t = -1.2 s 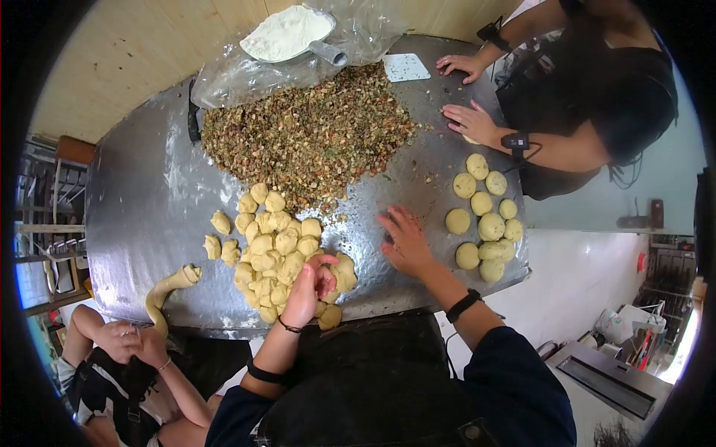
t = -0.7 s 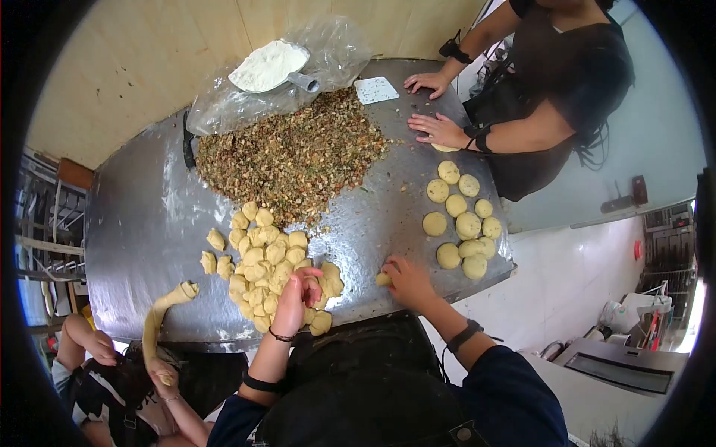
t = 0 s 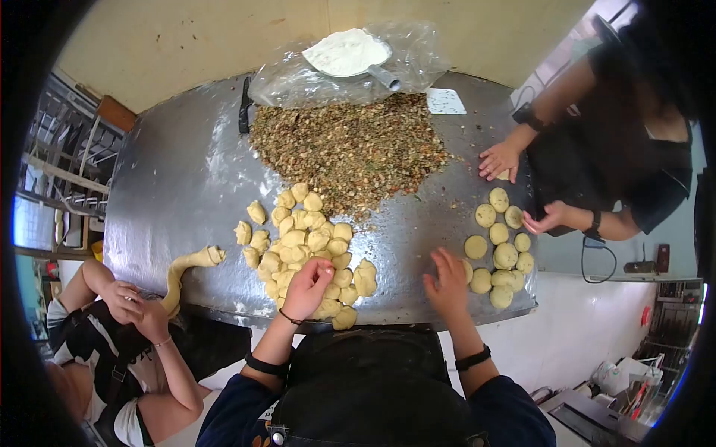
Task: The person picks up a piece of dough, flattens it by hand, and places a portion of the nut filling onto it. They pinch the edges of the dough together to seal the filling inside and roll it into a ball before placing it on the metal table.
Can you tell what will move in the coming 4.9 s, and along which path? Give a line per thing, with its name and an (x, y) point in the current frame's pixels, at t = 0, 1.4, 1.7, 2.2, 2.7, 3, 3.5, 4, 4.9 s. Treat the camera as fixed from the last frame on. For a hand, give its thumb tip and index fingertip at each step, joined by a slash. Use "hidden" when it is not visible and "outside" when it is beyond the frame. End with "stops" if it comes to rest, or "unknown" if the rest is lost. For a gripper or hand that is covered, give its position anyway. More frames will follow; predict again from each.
yellow dough piece: (365, 277) (398, 287) (396, 289) (398, 291) (381, 277) (396, 282) (416, 288) (438, 277) (418, 283)
left hand: (330, 271)/(330, 267) (427, 264)/(427, 241) (422, 256)/(422, 239) (415, 271)/(415, 247) (429, 269)/(429, 244) (403, 283)/(403, 262) (427, 291)/(423, 287) (424, 270)/(453, 267) (407, 260)/(441, 266)
right hand: (430, 277)/(436, 253) (483, 304)/(492, 288) (494, 309)/(503, 294) (503, 307)/(511, 293) (497, 300)/(505, 285) (498, 296)/(505, 281) (456, 299)/(457, 280) (468, 318)/(472, 306) (436, 284)/(428, 265)

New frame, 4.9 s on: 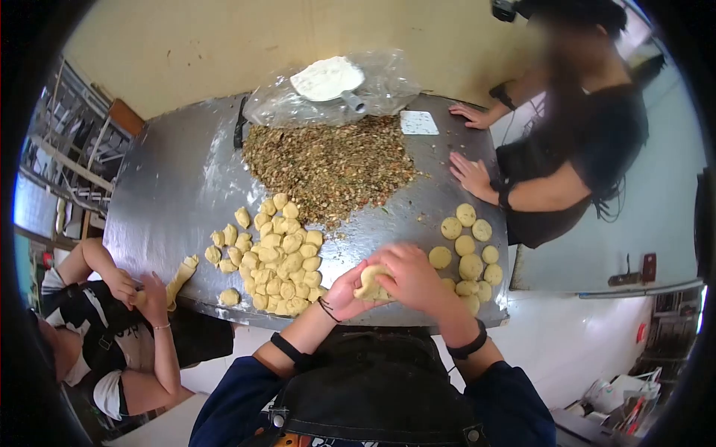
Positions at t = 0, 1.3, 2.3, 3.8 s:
yellow dough piece: (375, 283) (299, 246) (320, 221) (335, 201)
left hand: (360, 258)/(392, 265) (294, 243)/(300, 239) (313, 214)/(320, 214) (324, 185)/(334, 185)
right hand: (380, 278)/(373, 260) (333, 175)/(339, 166) (351, 149)/(348, 159) (345, 180)/(334, 176)

